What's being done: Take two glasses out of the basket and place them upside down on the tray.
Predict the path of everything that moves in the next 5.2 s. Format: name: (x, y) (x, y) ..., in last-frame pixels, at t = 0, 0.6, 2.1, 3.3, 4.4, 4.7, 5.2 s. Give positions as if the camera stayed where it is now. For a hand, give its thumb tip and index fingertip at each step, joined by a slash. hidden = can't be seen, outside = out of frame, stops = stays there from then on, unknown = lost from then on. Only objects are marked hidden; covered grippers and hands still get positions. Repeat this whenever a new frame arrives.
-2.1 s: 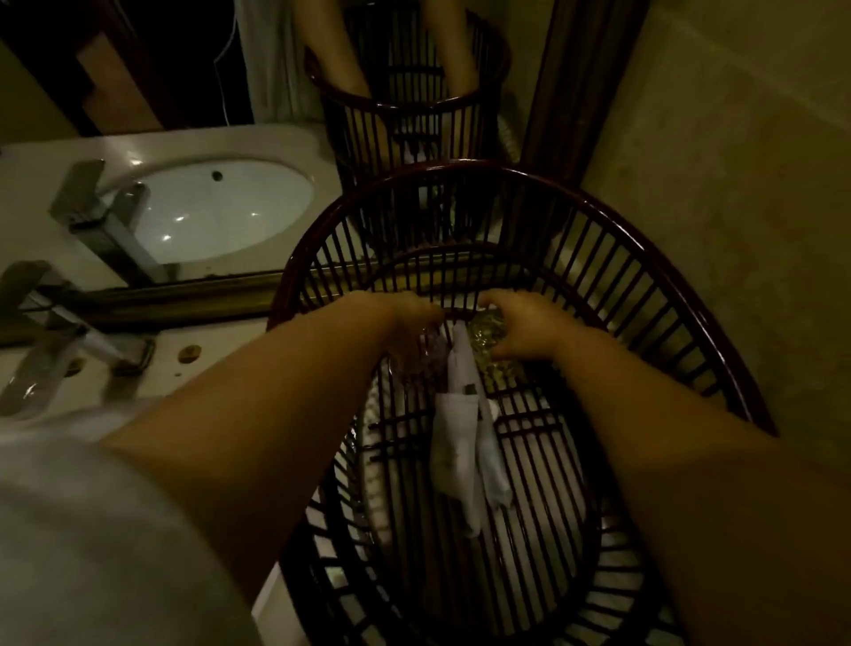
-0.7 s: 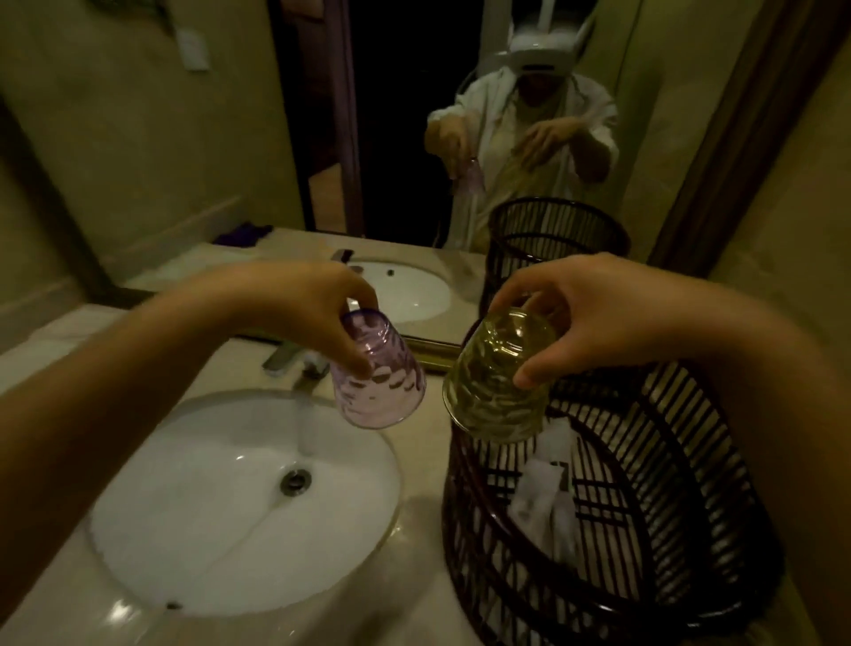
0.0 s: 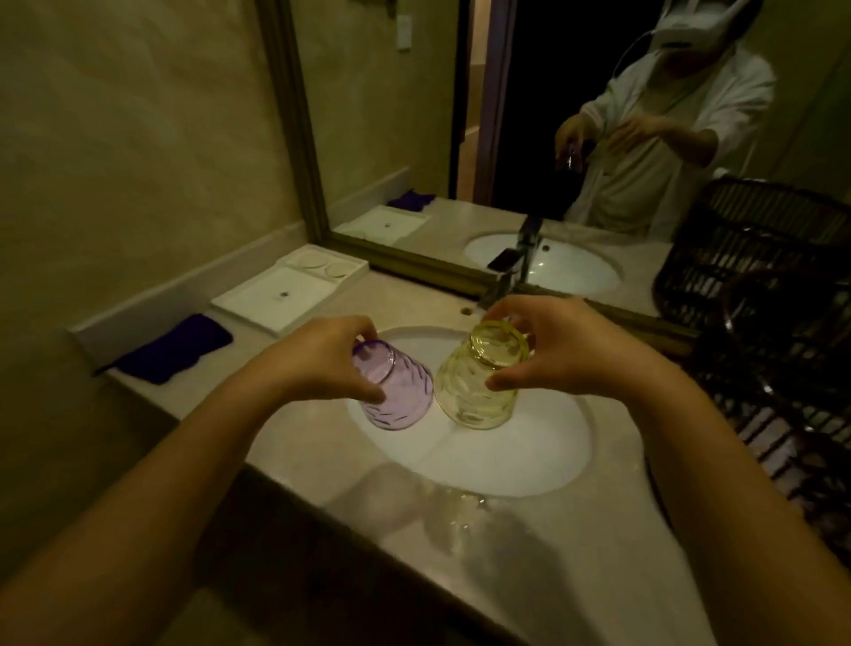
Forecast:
purple glass: (392, 385) (266, 347) (289, 233) (313, 248) stops
yellow glass: (481, 376) (332, 339) (324, 236) (341, 259) stops
left hand: (382, 400)/(379, 339) (262, 357)/(252, 322) (291, 235)/(289, 219) (318, 253)/(306, 233) (312, 263)/(301, 244) (303, 260)/(296, 244) (314, 259)/(317, 261)
right hand: (476, 388)/(469, 325) (316, 343)/(341, 302) (318, 236)/(339, 221) (334, 264)/(361, 243) (337, 274)/(359, 252) (341, 267)/(359, 253) (337, 268)/(355, 264)

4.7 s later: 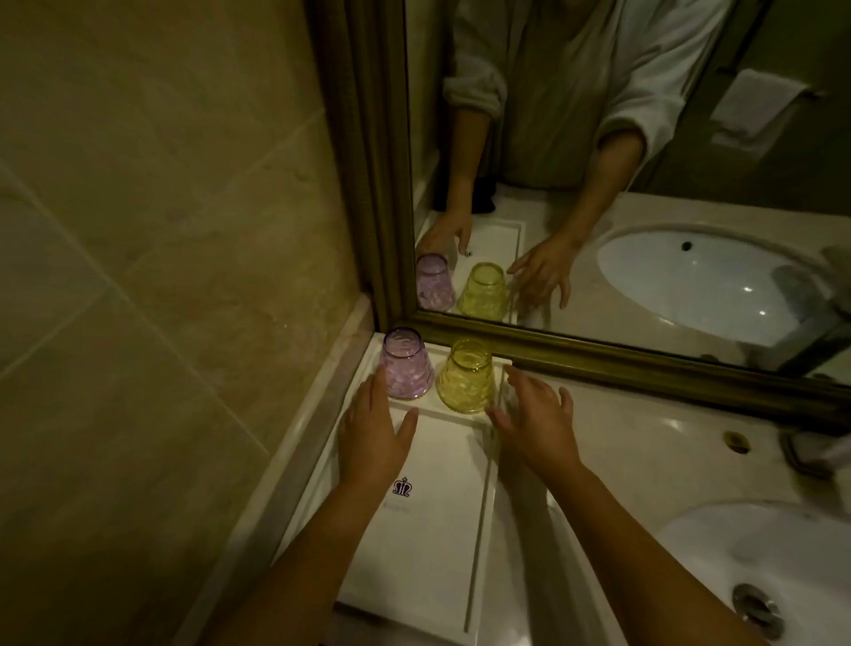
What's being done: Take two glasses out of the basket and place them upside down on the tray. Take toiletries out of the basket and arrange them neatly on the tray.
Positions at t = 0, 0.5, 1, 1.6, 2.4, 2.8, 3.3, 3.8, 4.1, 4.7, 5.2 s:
left hand: (413, 409)/(379, 369) (559, 513)/(522, 476) outside unknown
right hand: (488, 404)/(506, 364) (625, 524)/(636, 485) outside unknown

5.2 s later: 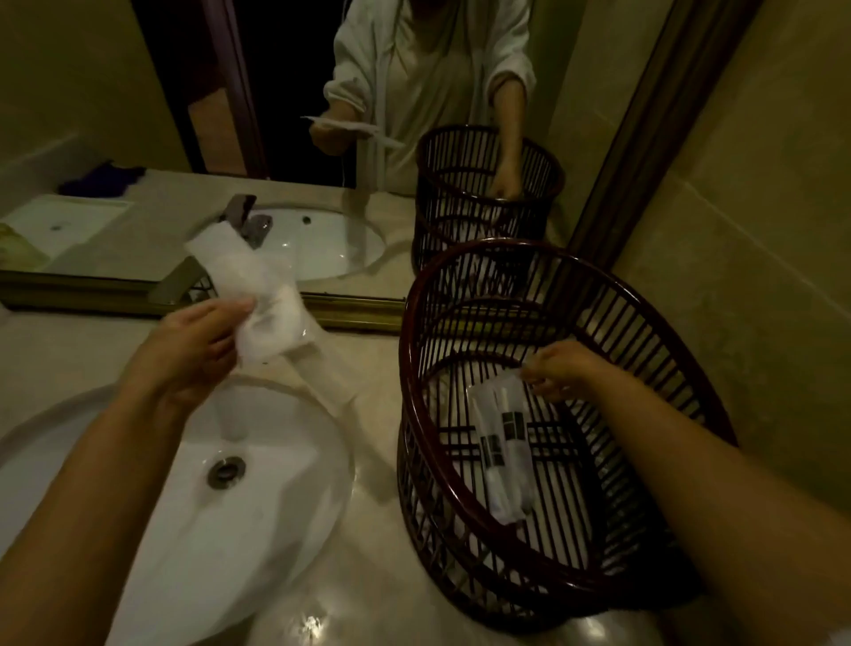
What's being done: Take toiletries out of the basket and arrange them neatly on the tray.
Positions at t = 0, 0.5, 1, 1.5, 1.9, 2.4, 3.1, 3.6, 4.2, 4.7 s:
small round white soap: hidden hidden hidden hidden hidden hidden hidden (471, 442) (500, 437) (503, 433)
wrapped toothbrush packet: (515, 433) (515, 433) (511, 426) (494, 429) (488, 424) (508, 245) (311, 358) (315, 362) (302, 394) (293, 399)
wrapped toothbrush packet: (492, 450) (492, 450) (492, 450) (488, 457) (486, 450) (487, 299) (306, 406) (310, 407) (296, 439) (288, 443)
small square white sachet: (270, 309) (311, 368) (316, 378) (321, 388) (310, 385) (330, 375) (271, 431) (285, 431) (280, 455) (272, 461)
long white comb packet: (303, 349) (341, 422) (347, 430) (354, 439) (346, 438) (358, 440) hidden hidden (351, 479) (344, 482)
left hand: (248, 301)/(257, 299) (294, 366)/(300, 361) (299, 376)/(305, 373) (305, 383)/(310, 382) (295, 382)/(304, 379) (317, 367)/(322, 368) (299, 367)/(303, 355) (299, 376)/(299, 373) (288, 410)/(293, 411) (276, 415)/(281, 414)
right hand: (517, 376)/(524, 373) (518, 417)/(522, 414) (509, 421)/(516, 416) (493, 422)/(495, 417) (487, 413)/(491, 404) (512, 236)/(490, 210) (306, 337)/(319, 323) (362, 289)/(363, 259) (493, 447)/(484, 419) (496, 432)/(492, 426)

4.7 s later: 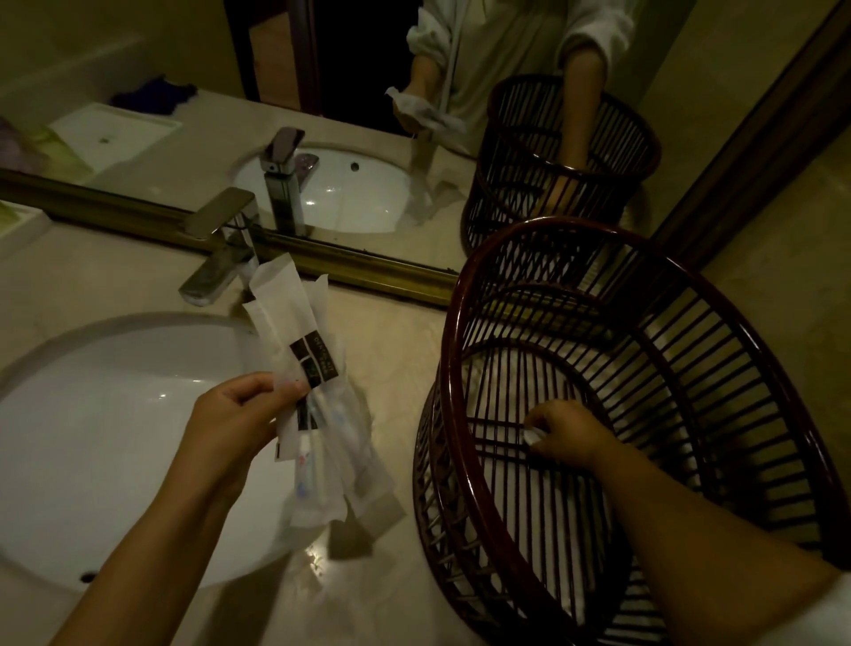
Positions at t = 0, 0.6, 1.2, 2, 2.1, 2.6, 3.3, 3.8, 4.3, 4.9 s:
small round white soap: (533, 434) (535, 346) (116, 530) outside outside outside outside outside outside outside
wrapped toothbrush packet: (316, 369) (278, 381) (84, 487) outside outside outside outside outside outside outside
wrapped toothbrush packet: (306, 413) (270, 426) (102, 546) outside outside outside outside outside outside outside
small square white sachet: (286, 433) (248, 458) (56, 618) outside outside outside outside outside outside outside
long white comb packet: (359, 466) (336, 474) (208, 594) outside outside hidden hidden hidden hidden hidden
left hand: (296, 383)/(301, 383) (255, 399)/(262, 399) (44, 528)/(55, 534) outside outside outside outside outside outside outside
right hand: (527, 433)/(522, 424) (542, 316)/(535, 315) (187, 418)/(161, 388) outside outside outside outside outside outside outside

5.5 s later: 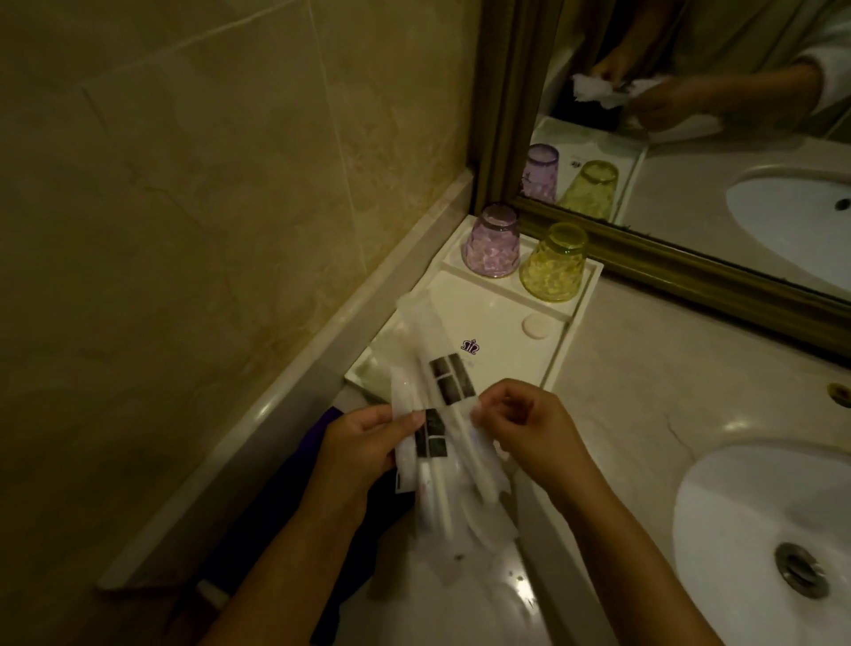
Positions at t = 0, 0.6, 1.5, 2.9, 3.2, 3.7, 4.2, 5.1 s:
wrapped toothbrush packet: (453, 386) (448, 334) (408, 320) (416, 317) stops
wrapped toothbrush packet: (431, 437) (367, 455) (369, 458) (436, 338) stops
small square white sachet: (406, 453) (343, 474) (344, 474) (364, 445) (370, 446) (376, 442) (443, 406) (469, 418)
long white comb packet: (481, 513) (420, 514) (422, 513) (409, 504) (415, 503) (420, 509) (404, 458) (432, 466)
left hand: (417, 418)/(419, 415) (356, 439)/(362, 438) (355, 440)/(357, 438) (353, 435)/(356, 429) (358, 435)/(363, 430) (366, 429)/(368, 431) (373, 421)/(377, 429) (400, 430)/(414, 434)
right hand: (474, 414)/(471, 420) (452, 341)/(467, 322) (380, 347)/(409, 312) (444, 326)/(464, 320) (416, 370)/(446, 323) (393, 421)/(400, 422) (459, 402)/(470, 409) (475, 403)/(479, 391)

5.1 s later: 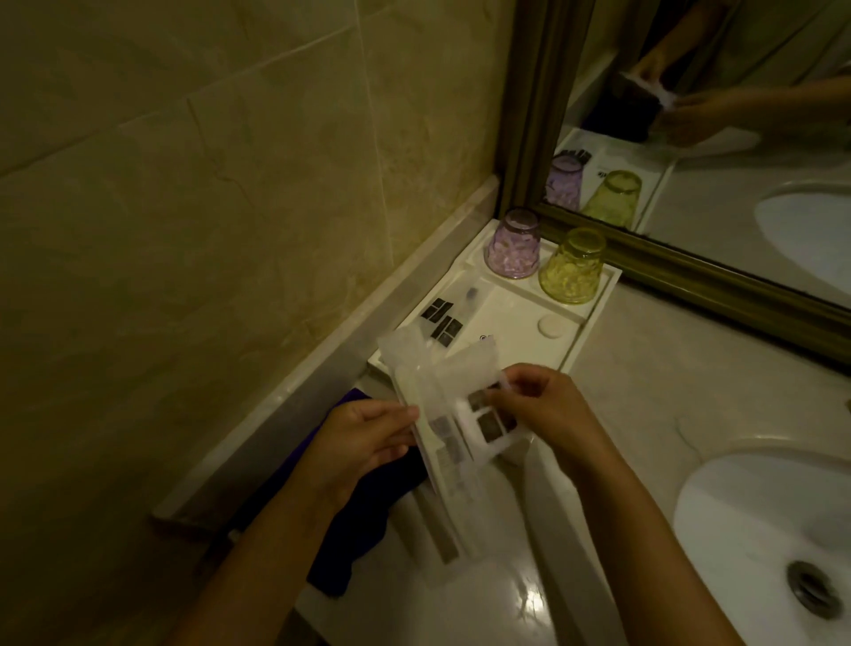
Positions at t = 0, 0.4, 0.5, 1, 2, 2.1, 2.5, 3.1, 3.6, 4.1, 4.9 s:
small square white sachet: (479, 402) (506, 385) (504, 390) (501, 401) stops
long white comb packet: (441, 442) (438, 440) (435, 440) (438, 440) (485, 371) (483, 367) (494, 312) (472, 343) stops
left hand: (414, 408)/(427, 412) (410, 407)/(421, 412) (408, 407)/(419, 412) (412, 411)/(423, 418) (468, 432)/(468, 417) (460, 435)/(466, 417) (420, 372)/(414, 339) (453, 404)/(440, 344) (453, 407)/(448, 355) (451, 415)/(445, 353) (428, 402)/(427, 349)
right hand: (485, 388)/(489, 378) (509, 383)/(535, 348) (514, 387)/(548, 336) (497, 419)/(499, 385) (481, 396)/(481, 400) (479, 389)/(479, 390) (499, 309)/(513, 302) (476, 335)/(497, 317) (456, 357)/(454, 312) (463, 360)/(463, 306) (457, 354)/(462, 308)

